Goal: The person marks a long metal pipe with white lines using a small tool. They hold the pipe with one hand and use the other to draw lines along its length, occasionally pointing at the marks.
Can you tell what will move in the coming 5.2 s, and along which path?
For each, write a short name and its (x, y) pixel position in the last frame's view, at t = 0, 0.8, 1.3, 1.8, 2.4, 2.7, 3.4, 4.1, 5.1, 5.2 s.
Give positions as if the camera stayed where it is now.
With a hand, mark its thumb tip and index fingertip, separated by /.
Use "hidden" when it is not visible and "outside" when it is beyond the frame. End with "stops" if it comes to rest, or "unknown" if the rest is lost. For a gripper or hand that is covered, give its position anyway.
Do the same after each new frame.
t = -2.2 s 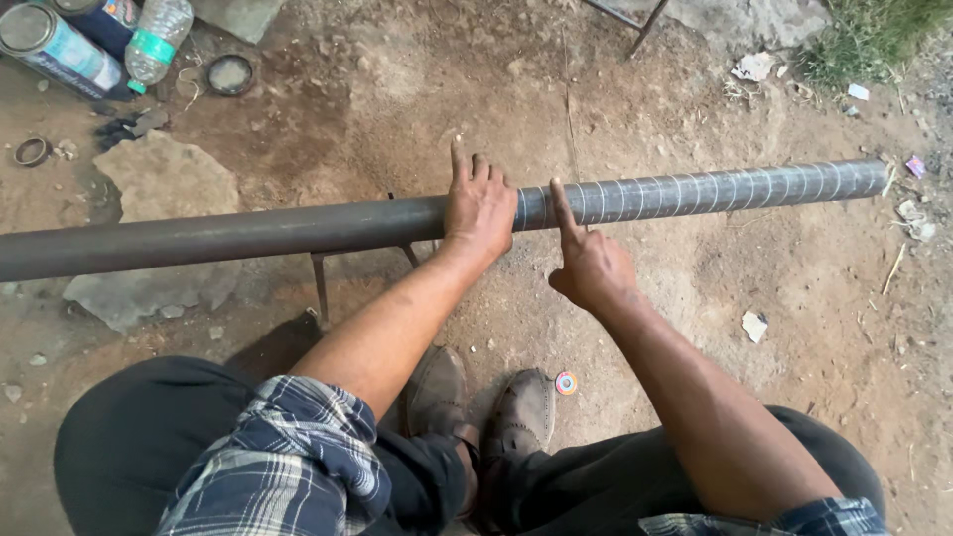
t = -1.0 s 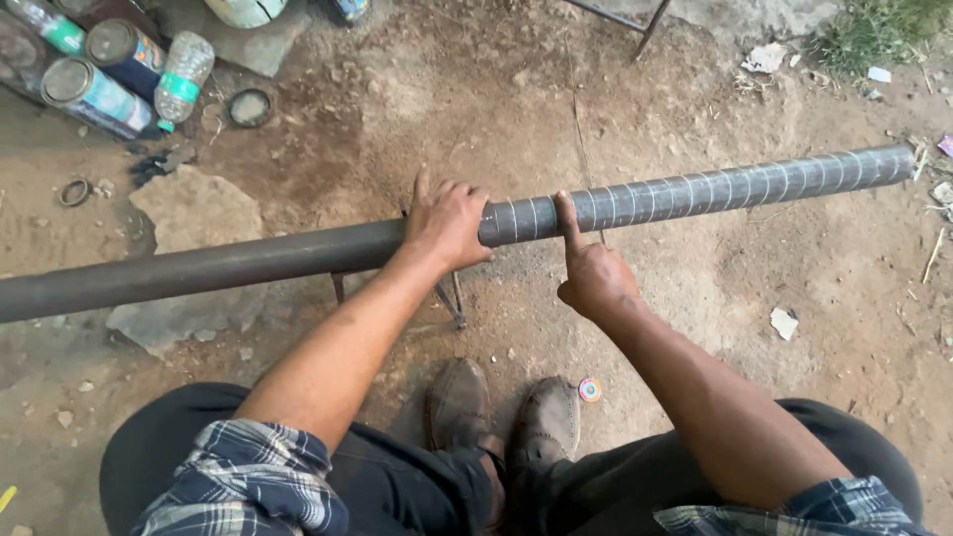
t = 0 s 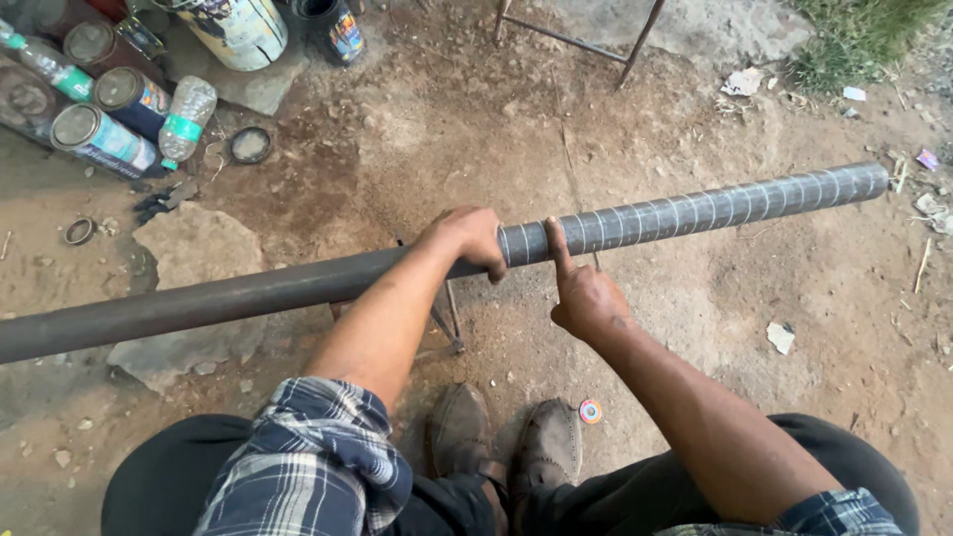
left hand: (492, 280)/(489, 253) (493, 281)/(479, 242) (490, 269)/(483, 243) (477, 253)/(484, 231) (488, 264)/(486, 252) (488, 268)/(484, 251) (489, 274)/(483, 251) (489, 281)/(485, 253) (491, 285)/(477, 221) (466, 289)/(457, 224)
right hand: (568, 310)/(559, 216) (568, 308)/(557, 217) (566, 307)/(558, 215) (566, 306)/(561, 214) (563, 307)/(562, 214) (563, 307)/(562, 214) (562, 308)/(561, 214) (561, 308)/(560, 215) (585, 278)/(584, 181) (603, 249)/(611, 151)

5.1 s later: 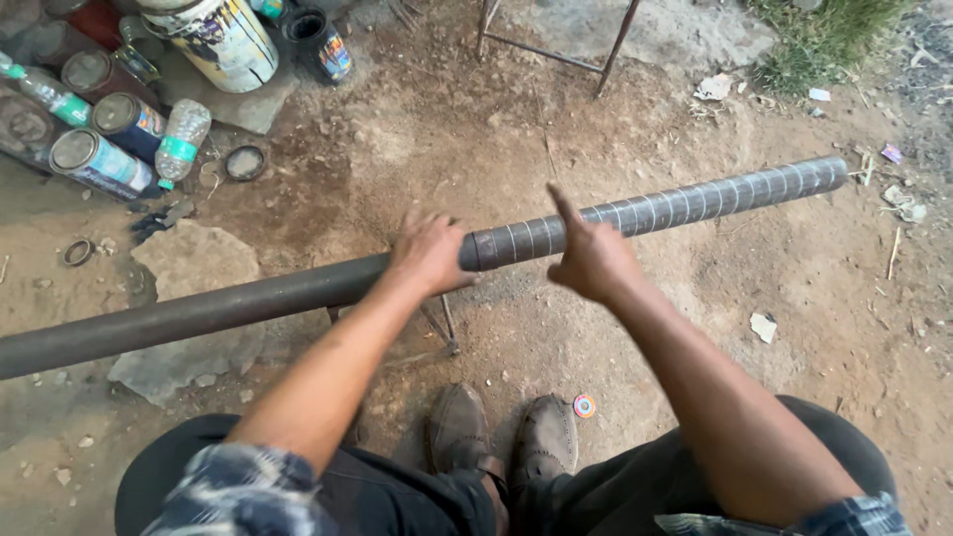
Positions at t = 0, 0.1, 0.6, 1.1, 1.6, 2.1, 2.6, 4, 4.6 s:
left hand: (477, 286)/(463, 227) (454, 290)/(444, 229) (400, 296)/(389, 238) (491, 282)/(474, 215) (491, 278)/(474, 222) stops
right hand: (565, 273)/(559, 182) (579, 242)/(582, 153) (653, 227)/(671, 167) (641, 234)/(653, 172) (657, 236)/(670, 175) (657, 235)/(670, 178) (650, 236)/(664, 176) (645, 239)/(657, 178) (644, 237)/(656, 177)

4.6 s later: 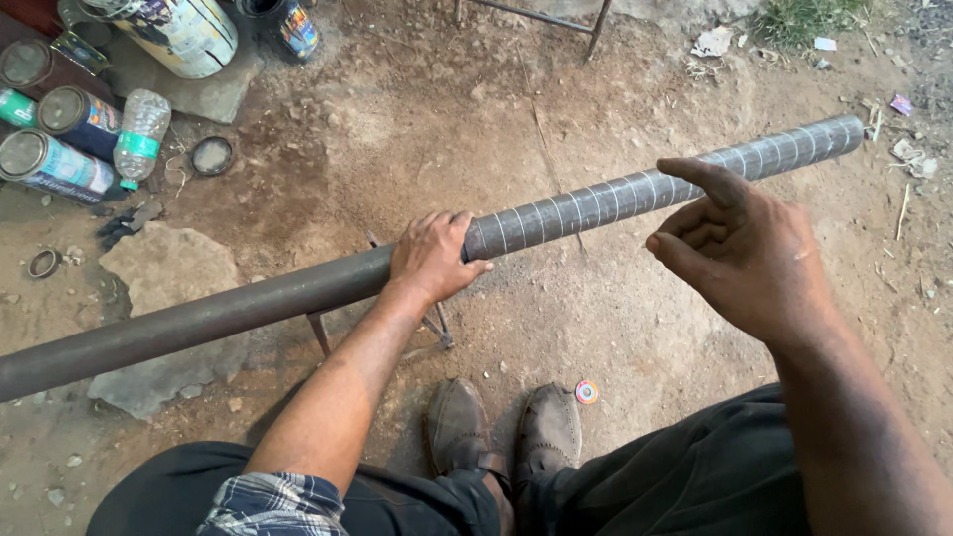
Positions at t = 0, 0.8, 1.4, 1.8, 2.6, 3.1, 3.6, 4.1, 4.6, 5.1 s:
left hand: (491, 273)/(466, 216) (491, 273)/(465, 213) (375, 291)/(367, 210) (423, 303)/(403, 225) (479, 275)/(459, 217) (481, 273)/(459, 218) (480, 271)/(458, 219) (480, 271)/(461, 221) (387, 295)/(364, 198) (318, 318)/(324, 267)
right hand: (655, 240)/(668, 167) (648, 243)/(658, 171) (646, 250)/(655, 182) (637, 249)/(637, 182) (656, 245)/(661, 176) (659, 244)/(667, 175) (659, 243)/(664, 175) (654, 240)/(656, 175) (667, 225)/(672, 174) (665, 209)/(667, 202)

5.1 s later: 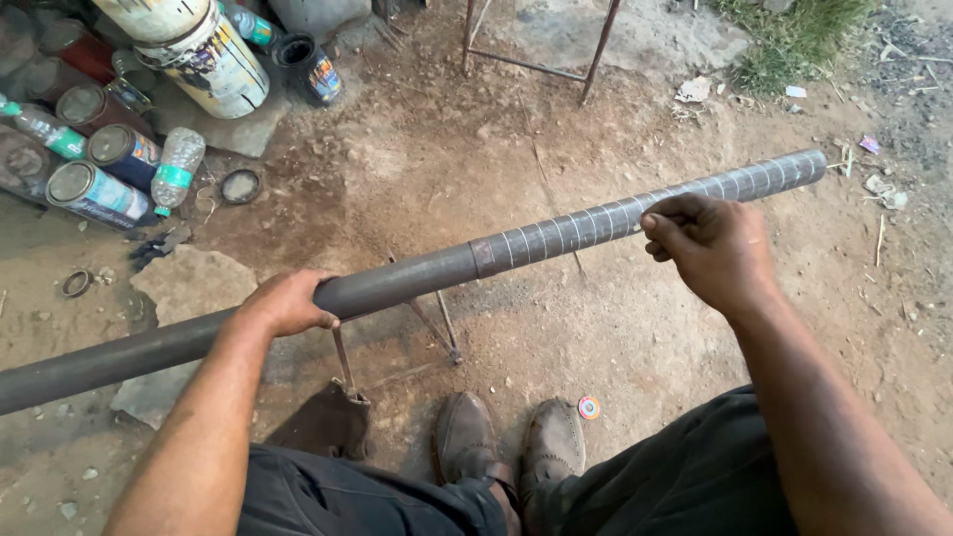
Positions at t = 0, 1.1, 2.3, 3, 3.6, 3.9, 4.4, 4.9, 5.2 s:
small white chalk marking tool: (639, 226) (620, 232) (608, 239) (548, 265) (483, 250) (482, 253) (482, 245) hidden hidden
left hand: (334, 329)/(339, 282) (266, 354)/(277, 310) (271, 340)/(260, 305) (277, 338)/(267, 302) (280, 341)/(268, 310) (283, 341)/(269, 311) (272, 327)/(274, 310) stops
right hand: (649, 220)/(650, 216) (628, 230)/(629, 224) (617, 246)/(618, 230) (550, 264)/(549, 254) (480, 239)/(482, 238) (476, 242)/(481, 242) (477, 232)/(485, 236) (484, 237)/(488, 242) (485, 233)/(487, 239)

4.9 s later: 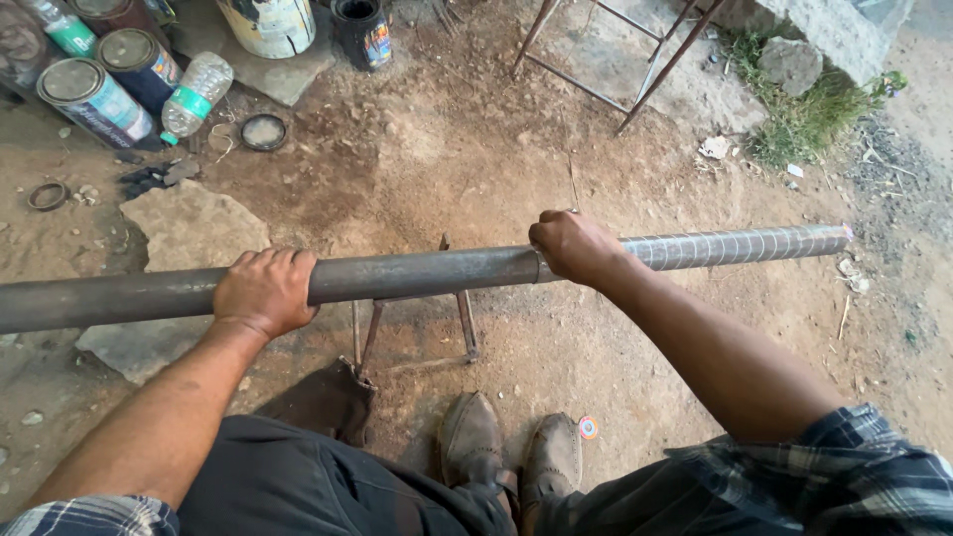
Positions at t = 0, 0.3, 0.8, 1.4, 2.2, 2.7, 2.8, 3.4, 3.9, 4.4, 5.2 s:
small white chalk marking tool: hidden hidden hidden (625, 240) (557, 258) (538, 242) (538, 242) (535, 245) hidden hidden hidden
left hand: (305, 296)/(302, 269) (303, 289)/(302, 269) (309, 301)/(303, 267) (314, 299)/(307, 259) (306, 304)/(309, 265) (312, 307)/(313, 266) (312, 308)/(313, 267) (312, 310)/(315, 262) (310, 310)/(312, 265) (302, 315)/(309, 280) (303, 315)/(307, 292)
right hand: (542, 239)/(542, 245) (541, 235)/(540, 242) (549, 246)/(544, 248) (626, 239)/(629, 232) (563, 253)/(563, 252) (538, 234)/(539, 235) (539, 235)/(540, 237) (535, 241)/(535, 240) stops

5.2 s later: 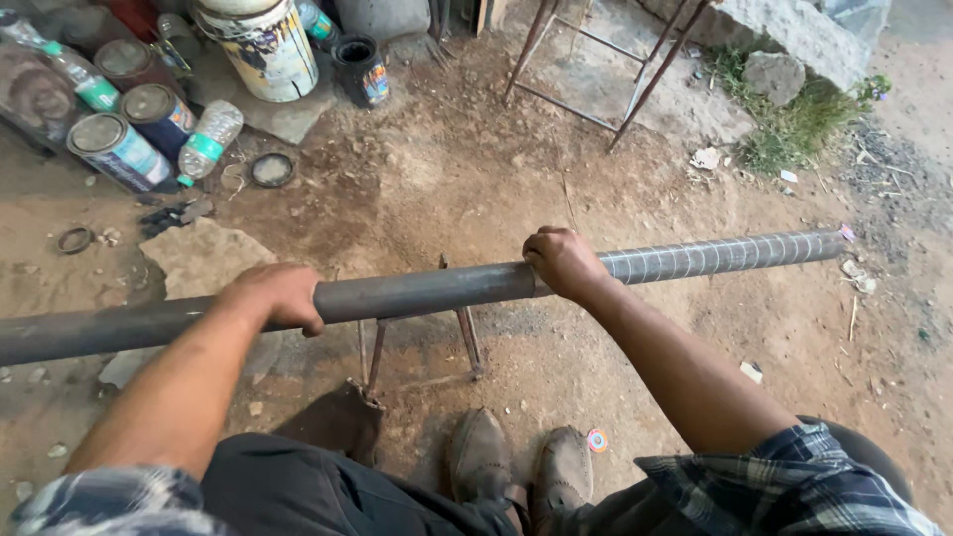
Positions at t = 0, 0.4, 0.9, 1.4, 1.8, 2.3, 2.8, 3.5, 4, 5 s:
left hand: (307, 330)/(310, 309) (318, 307)/(323, 281) (313, 324)/(325, 300) (314, 324)/(327, 300) (317, 325)/(327, 301) (325, 311)/(327, 266) (321, 317)/(328, 280) (317, 331)/(321, 292) (319, 313)/(319, 285) (316, 328)/(328, 302)
right hand: (528, 251)/(528, 254) (528, 256)/(526, 256) (530, 258)/(528, 258) (528, 255)/(528, 255) (532, 259)/(529, 256) (537, 271)/(520, 265) (536, 272)/(527, 264) (540, 257)/(537, 254) (533, 261)/(530, 258) (528, 275)/(524, 271)

